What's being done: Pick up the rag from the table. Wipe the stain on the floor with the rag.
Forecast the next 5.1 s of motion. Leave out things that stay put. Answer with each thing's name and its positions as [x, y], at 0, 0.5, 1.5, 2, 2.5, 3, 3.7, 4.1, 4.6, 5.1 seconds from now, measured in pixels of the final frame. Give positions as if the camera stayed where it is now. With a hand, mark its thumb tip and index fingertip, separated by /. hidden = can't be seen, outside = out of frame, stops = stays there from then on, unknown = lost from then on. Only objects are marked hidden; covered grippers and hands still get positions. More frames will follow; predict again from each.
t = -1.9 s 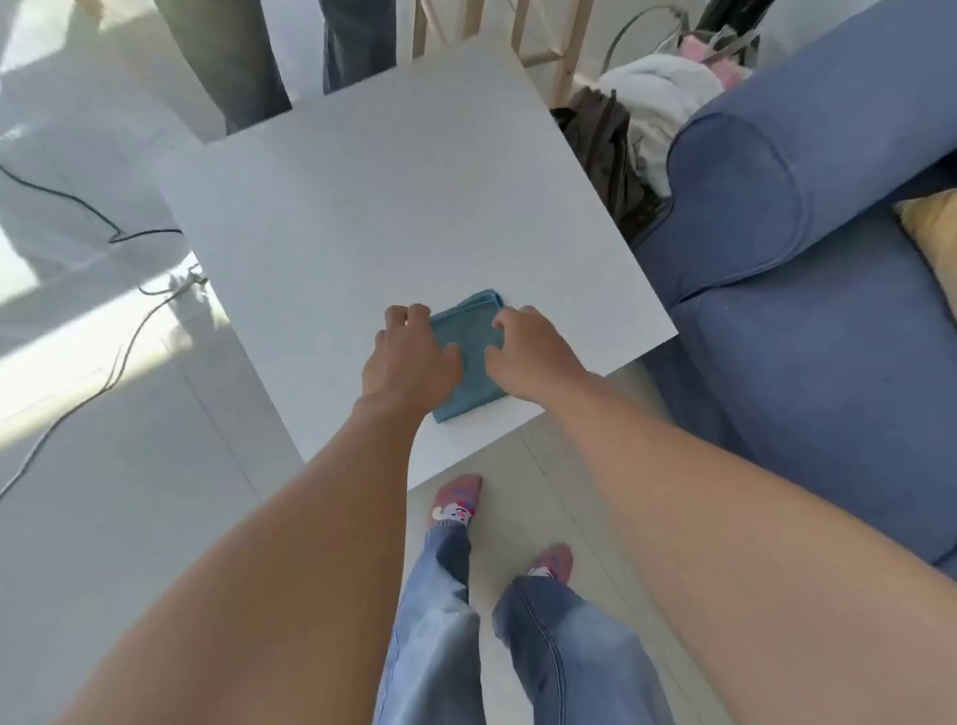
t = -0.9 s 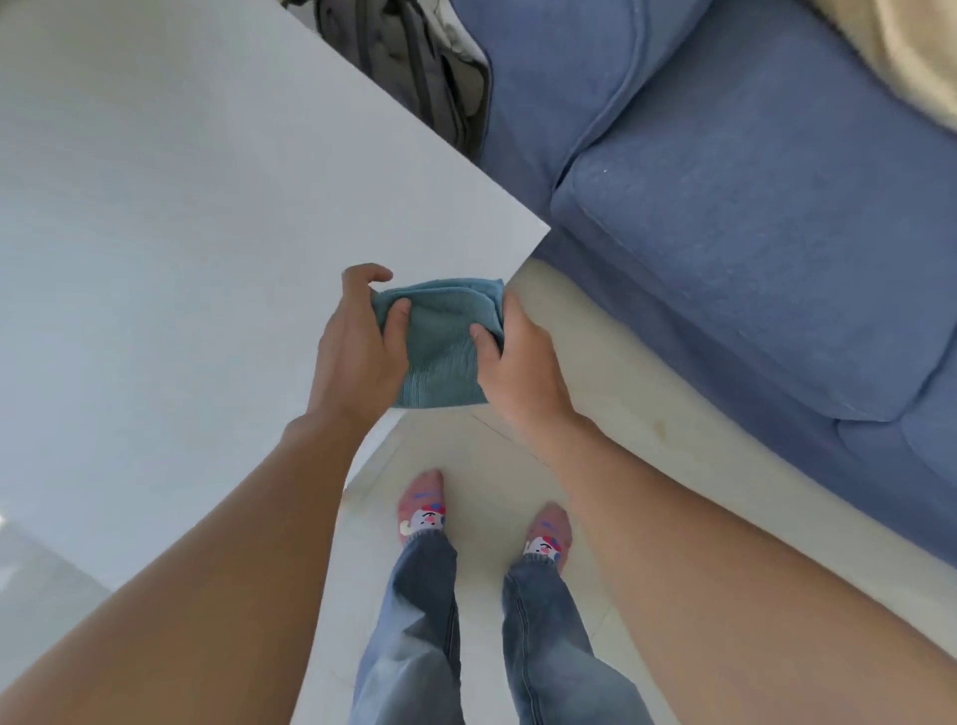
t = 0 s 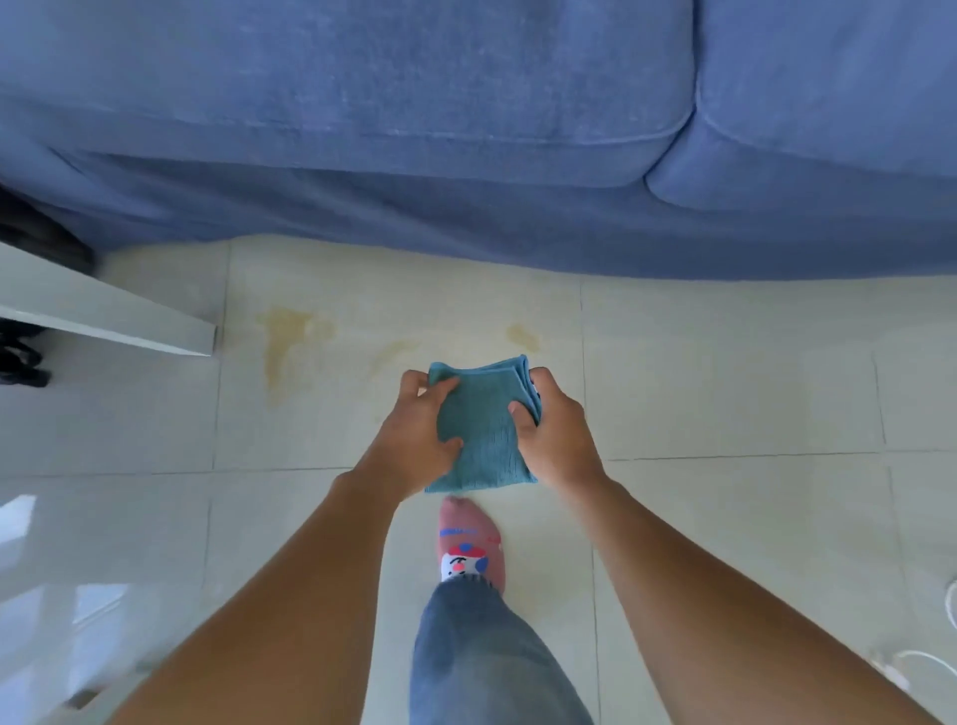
folded teal rag: [483, 426] [500, 418] [502, 414] [468, 415] [452, 411] [451, 401] [441, 412] [409, 408] [412, 411] [487, 422]
left hand: [458, 437]/[452, 377] [476, 422]/[483, 380] [421, 468]/[368, 434] [433, 479]/[371, 431] [431, 477]/[370, 431] [431, 476]/[367, 429] [413, 469]/[343, 435] [414, 468]/[342, 434] [414, 469]/[344, 435] [411, 471]/[360, 436]
right hand: [520, 402]/[522, 396] [523, 408]/[528, 399] [473, 422]/[483, 387] [446, 435]/[438, 401] [434, 435]/[417, 406] [430, 425]/[413, 396] [425, 435]/[405, 410] [402, 433]/[375, 419] [402, 435]/[377, 422] [464, 437]/[456, 408]

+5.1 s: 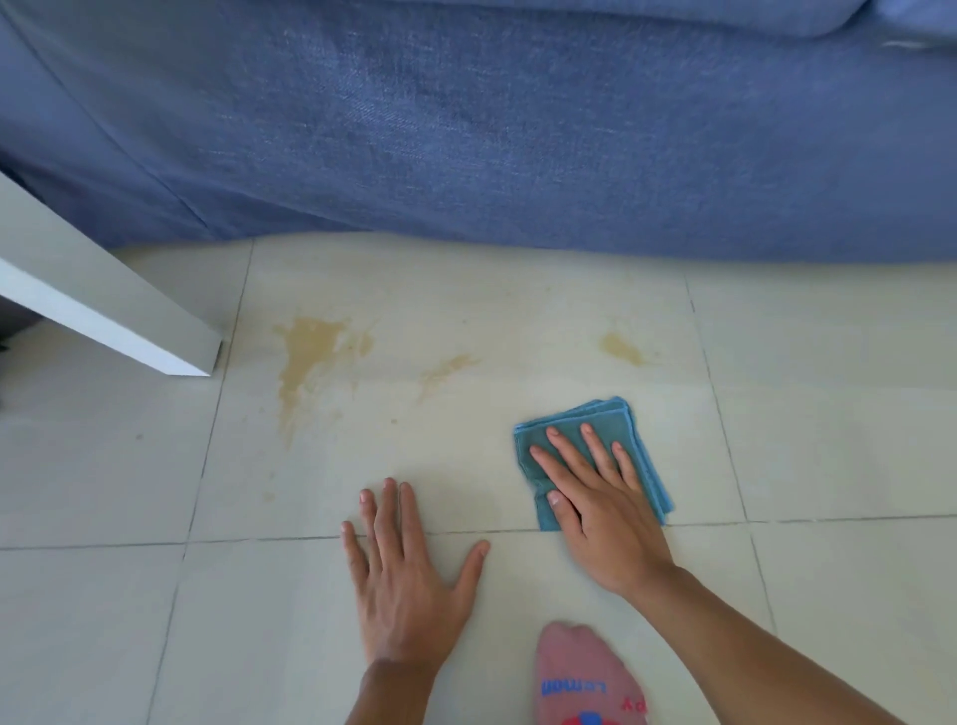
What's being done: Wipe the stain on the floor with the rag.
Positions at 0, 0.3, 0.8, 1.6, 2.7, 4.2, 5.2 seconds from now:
folded teal rag: [592, 465] [646, 479] [663, 454] [700, 427] [662, 404] [592, 302] [600, 376]
left hand: [480, 547]/[400, 491] [527, 513]/[455, 451] [564, 490]/[491, 430] [568, 490]/[495, 430] [564, 490]/[493, 430] [568, 494]/[498, 436] [431, 511]/[327, 480]
right hand: [558, 489]/[541, 446] [607, 495]/[597, 448] [617, 466]/[617, 412] [655, 432]/[687, 380] [630, 420]/[623, 365] [555, 315]/[558, 265] [559, 396]/[556, 344]

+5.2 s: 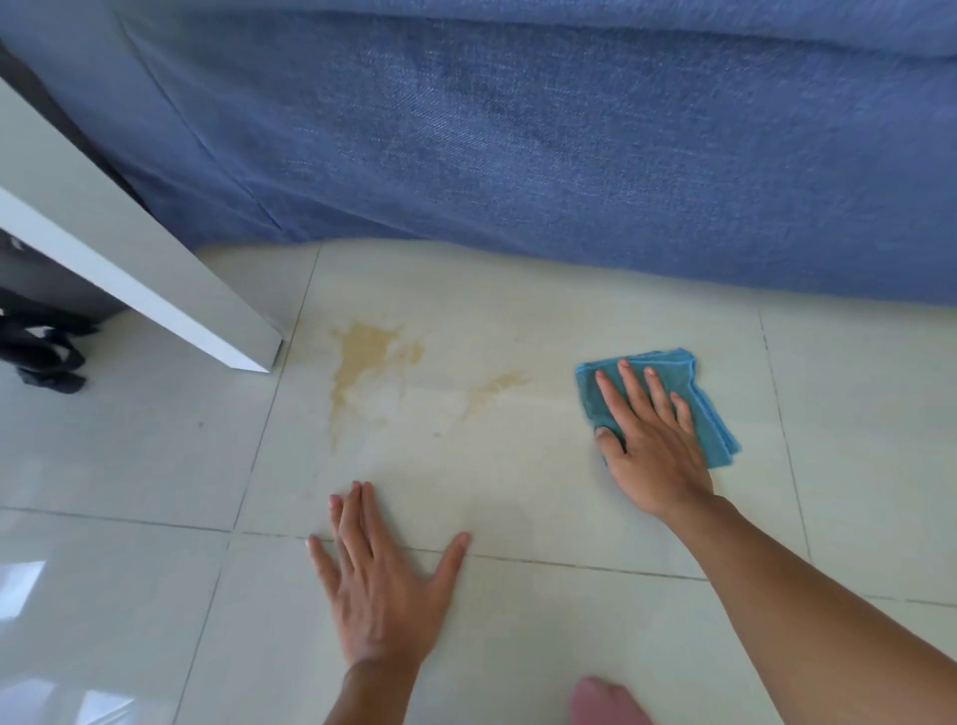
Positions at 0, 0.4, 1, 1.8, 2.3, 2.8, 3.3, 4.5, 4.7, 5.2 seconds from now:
folded teal rag: [652, 411] [582, 339] [569, 383] [525, 401] [544, 426] [520, 415] [481, 428] [343, 460] [342, 461] [290, 471]
left hand: [463, 535]/[363, 490] [462, 535]/[367, 489] [460, 538]/[370, 494] [455, 535]/[365, 494] [355, 544]/[233, 519] [351, 543]/[233, 523] [345, 578]/[231, 524] [339, 573]/[234, 522] [329, 567]/[226, 526] [266, 581]/[149, 557]
right hand: [606, 428]/[606, 373] [539, 359]/[537, 310] [528, 417]/[519, 358] [491, 432]/[473, 379] [494, 452]/[491, 392] [469, 443]/[472, 385] [430, 458]/[434, 399] [323, 514]/[283, 478] [321, 515]/[283, 480] [263, 534]/[225, 501]

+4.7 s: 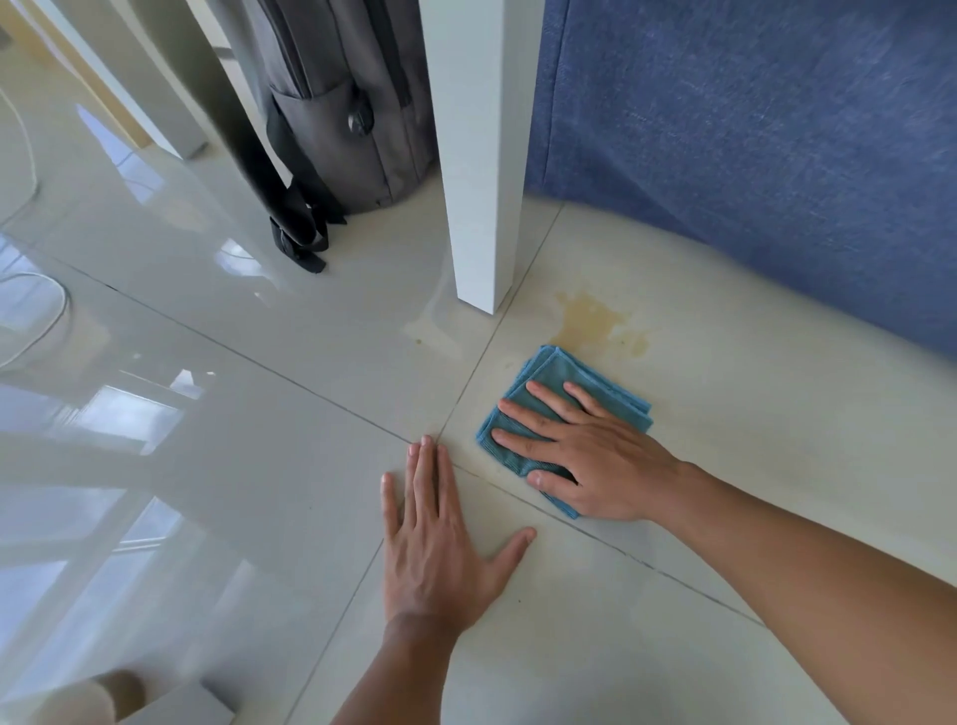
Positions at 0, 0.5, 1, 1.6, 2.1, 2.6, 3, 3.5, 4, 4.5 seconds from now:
folded teal rag: [562, 428] [509, 418] [448, 352] [456, 384] [499, 402] [656, 449] [665, 431] [683, 357] [626, 277] [573, 272]
left hand: [530, 525]/[435, 446] [473, 515]/[360, 448] [468, 512]/[357, 449] [466, 510]/[359, 450] [463, 515]/[356, 451] [471, 517]/[380, 447] [533, 462]/[459, 383] [531, 461]/[458, 395] [535, 469]/[459, 397] [536, 467]/[460, 397]
right hand: [528, 471]/[496, 424] [472, 468]/[441, 423] [388, 368]/[391, 313] [415, 428]/[392, 373] [453, 434]/[440, 379] [607, 468]/[603, 404] [614, 444]/[628, 384] [640, 362]/[667, 307] [608, 279]/[587, 246] [557, 273]/[521, 255]

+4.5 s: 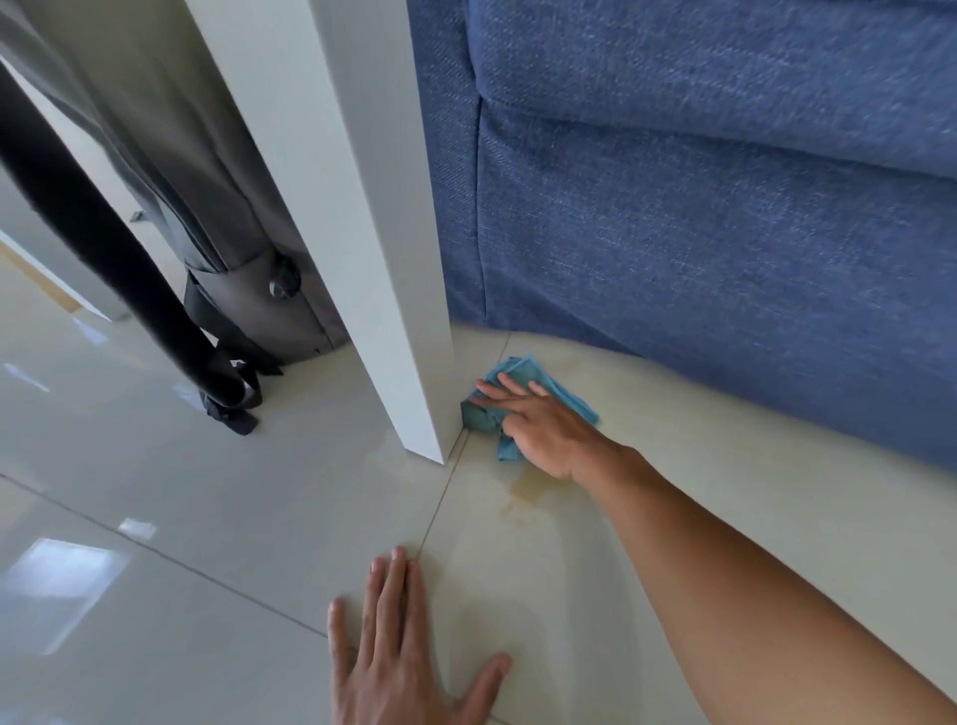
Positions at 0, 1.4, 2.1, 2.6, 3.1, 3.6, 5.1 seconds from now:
folded teal rag: [526, 408] [635, 489] [632, 454] [635, 469] [526, 469] [544, 459] [685, 598]
right hand: [509, 412]/[470, 393] [612, 512]/[570, 453] [599, 459]/[581, 404] [595, 478]/[586, 420] [497, 485]/[457, 448] [509, 471]/[479, 423] [629, 598]/[627, 521]

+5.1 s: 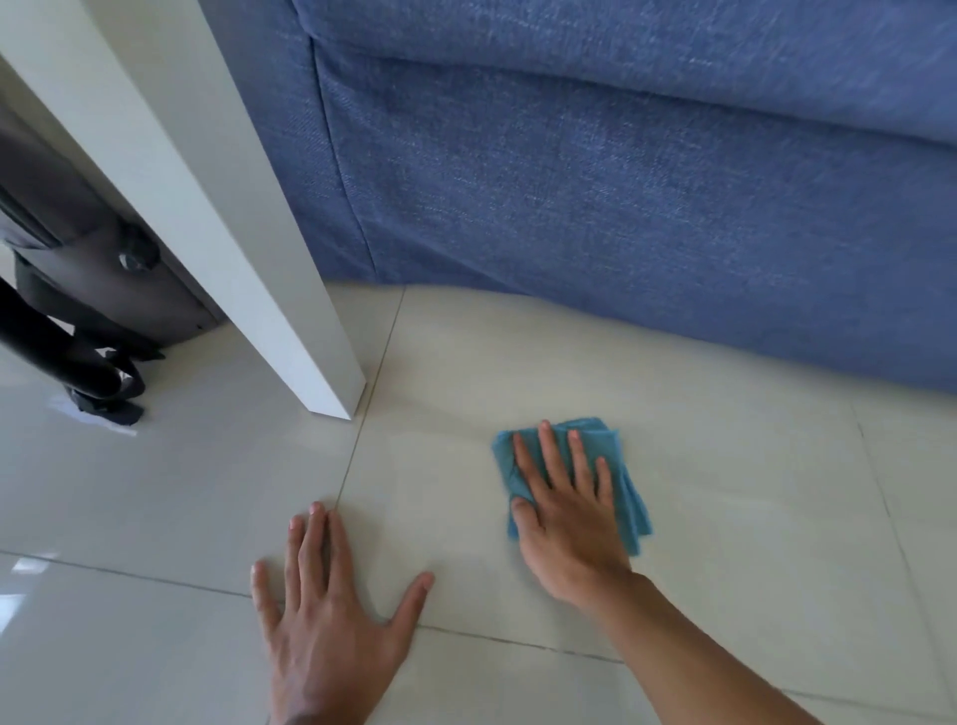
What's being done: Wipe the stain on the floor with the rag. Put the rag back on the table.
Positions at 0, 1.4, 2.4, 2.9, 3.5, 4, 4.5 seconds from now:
folded teal rag: [571, 487] [432, 464] [566, 596] [557, 615] [585, 634] [688, 673] hidden
left hand: [429, 580]/[335, 522] [413, 569]/[313, 510] [395, 566]/[323, 514] [452, 575]/[415, 551] [528, 585]/[515, 582] [591, 601]/[590, 554] unknown
right hand: [525, 496]/[522, 435] [396, 495]/[357, 455] [516, 636]/[498, 554] [583, 569]/[547, 515] [623, 590]/[604, 596] [766, 648]/[717, 541] unknown

